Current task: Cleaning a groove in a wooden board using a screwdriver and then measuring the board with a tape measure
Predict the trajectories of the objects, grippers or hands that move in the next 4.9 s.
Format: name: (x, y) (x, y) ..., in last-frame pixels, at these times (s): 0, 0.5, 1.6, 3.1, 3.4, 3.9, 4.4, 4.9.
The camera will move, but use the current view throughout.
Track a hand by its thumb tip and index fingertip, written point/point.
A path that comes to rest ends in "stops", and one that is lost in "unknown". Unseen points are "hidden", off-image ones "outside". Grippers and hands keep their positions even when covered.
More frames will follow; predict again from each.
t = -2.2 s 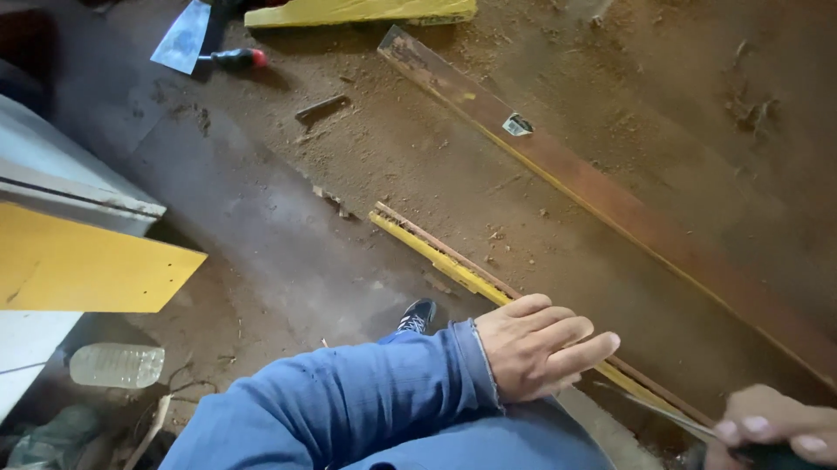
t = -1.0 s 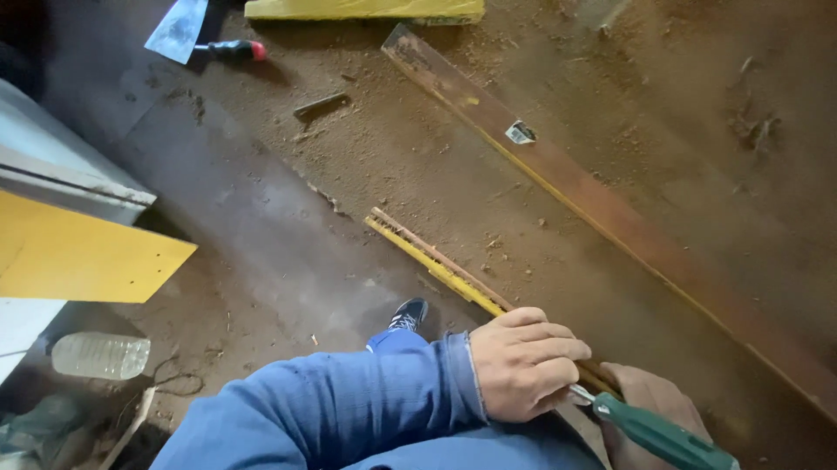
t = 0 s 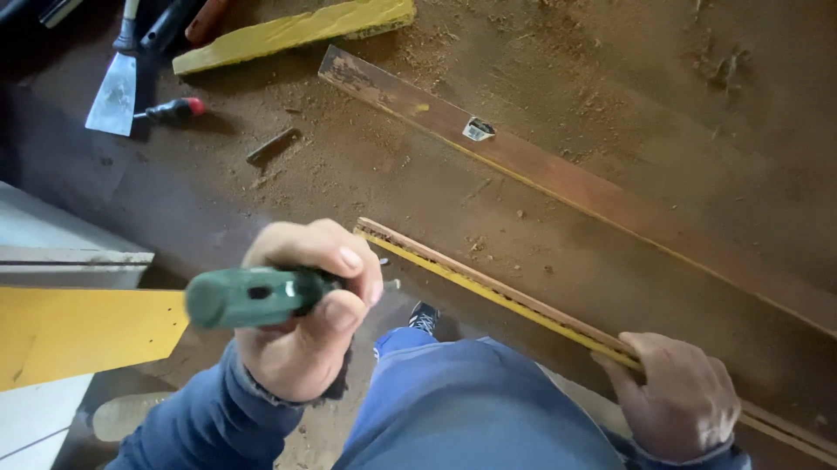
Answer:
green-handled screwdriver: (281, 294) (280, 210) (382, 264) (806, 436) outside (706, 443) (649, 387) (684, 395)
grooved wooden board with yellow edge: (615, 352) (598, 345) (596, 339) (704, 380) (713, 387) (735, 393) (715, 388) (692, 374)
left hand: (351, 305)/(349, 271) (312, 229)/(307, 191) (423, 297)/(410, 249) outside/(827, 437) outside outside/(744, 447) (732, 389)/(639, 398) (763, 404)/(713, 417)
right hand: (599, 350)/(620, 375) (609, 352)/(618, 337) (609, 343)/(620, 338) (661, 371)/(682, 355) (678, 368)/(688, 361) (696, 380)/(700, 363) (676, 376)/(688, 358) (675, 369)/(680, 357)

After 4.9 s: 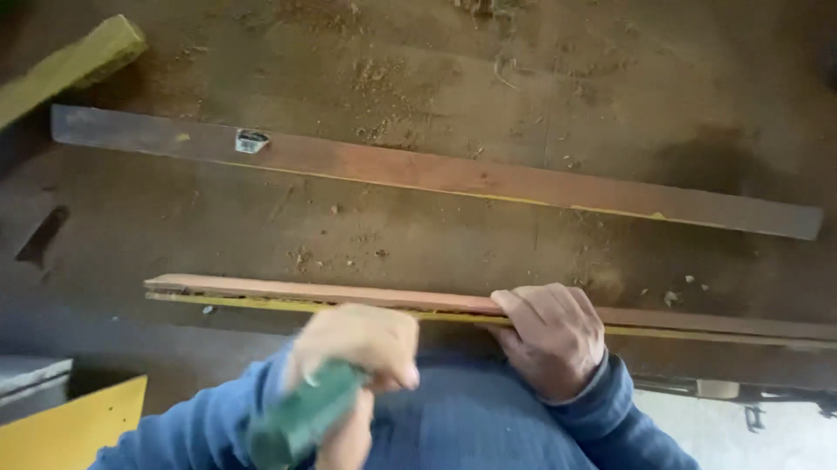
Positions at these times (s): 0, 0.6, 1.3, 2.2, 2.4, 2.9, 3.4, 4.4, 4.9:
green-handled screwdriver: (320, 398) (446, 391) (347, 362) (356, 333) (420, 386) (443, 402) (435, 370) (559, 346) (551, 323)
grooved wooden board with yellow edge: (510, 312) (529, 312) (520, 313) (503, 317) (498, 316) (421, 347) (464, 328) (475, 323) (482, 321)
left hand: (351, 393)/(410, 389) (475, 447)/(502, 376) (379, 335)/(418, 356) (405, 357)/(412, 331) (421, 392)/(430, 367) (415, 431)/(447, 369) (337, 316)/(300, 290) (329, 304)/(307, 295) (338, 306)/(314, 292)
right hand: (496, 312)/(497, 299) (506, 312)/(508, 297) (503, 316)/(501, 297) (505, 320)/(496, 301) (495, 318)/(485, 299) (450, 434)/(452, 380) (453, 394)/(462, 352) (594, 373)/(578, 340) (563, 331)/(542, 310)

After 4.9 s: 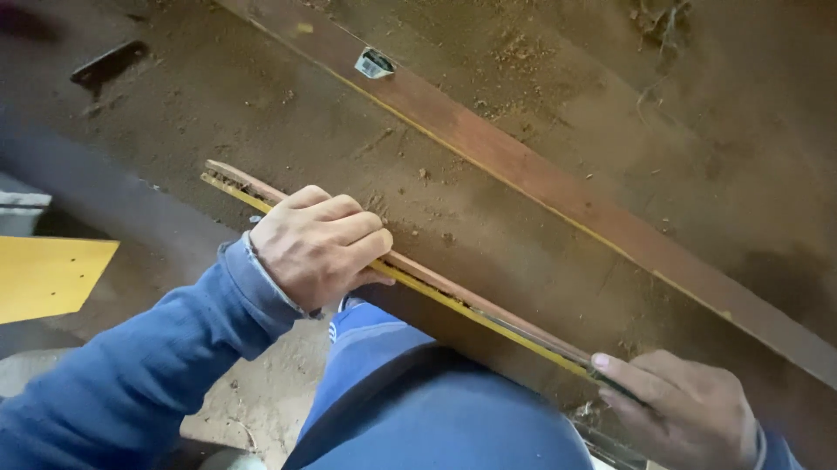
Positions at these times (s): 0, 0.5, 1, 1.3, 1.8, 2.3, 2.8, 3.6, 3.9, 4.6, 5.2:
green-handled screwdriver: (602, 376) (591, 382) (590, 399) (526, 402) (446, 390) (394, 347) (478, 397) (457, 388) (434, 367) (536, 431) (476, 402)
grooved wooden board with yellow edge: (549, 350) (561, 354) (538, 346) (514, 347) (499, 342) (495, 338) (508, 350) (509, 346) (503, 343) (518, 354) (512, 342)
left hand: (397, 271)/(379, 246) (401, 275)/(382, 246) (397, 278)/(369, 251) (386, 272)/(358, 250) (380, 272)/(357, 254) (366, 246)/(355, 253) (381, 274)/(361, 249) (385, 274)/(361, 249) (382, 264)/(359, 250) (385, 272)/(360, 253) (388, 271)/(359, 251)
right hand: (608, 388)/(602, 360) (601, 399)/(592, 368) (615, 461)/(604, 449) (547, 458)/(566, 460) (409, 463)/(460, 423) (335, 449)/(402, 377) outside/(492, 421) outside/(468, 415) (409, 433)/(437, 372) outside/(530, 446) outside/(456, 430)

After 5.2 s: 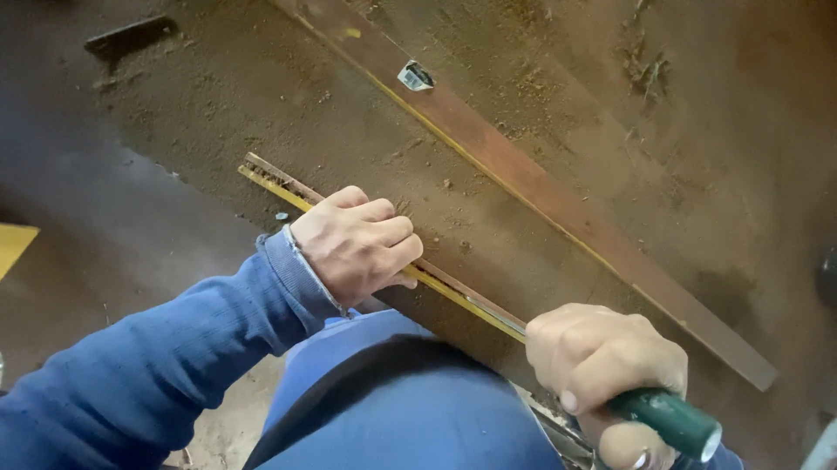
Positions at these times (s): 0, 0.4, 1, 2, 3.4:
green-handled screwdriver: (612, 384) (633, 392) (695, 419) (720, 422) (740, 431)
grooved wooden board with yellow edge: (543, 342) (545, 345) (560, 350) (571, 354) (580, 362)
left hand: (421, 275)/(396, 255) (420, 274)/(396, 252) (424, 278)/(400, 254) (435, 279)/(405, 258) (439, 286)/(421, 261)
right hand: (624, 443)/(569, 411) (635, 430)/(584, 403) outside/(630, 440) (721, 463)/(667, 446) outside/(690, 437)

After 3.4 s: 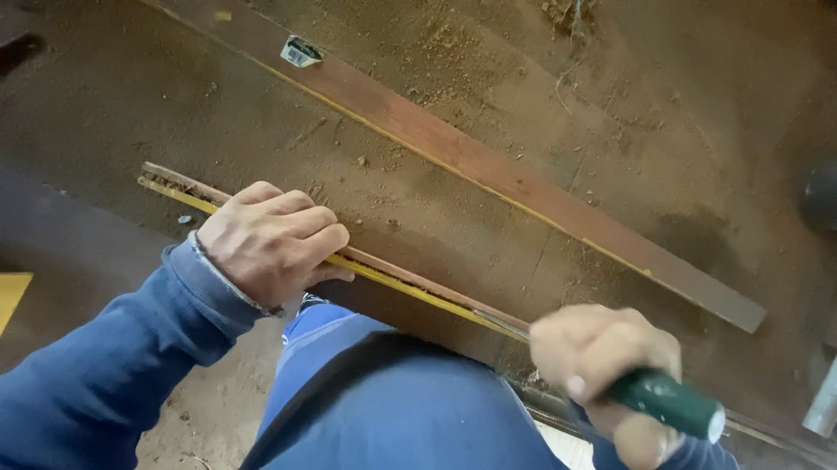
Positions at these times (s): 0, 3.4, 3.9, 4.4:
green-handled screwdriver: (608, 375) hidden (574, 440) (560, 384)
grooved wooden board with yellow edge: (510, 326) (374, 269) (503, 332) (506, 327)
left hand: (355, 268)/(329, 245) (361, 261)/(341, 251) (369, 273)/(343, 249) (372, 276)/(349, 250)

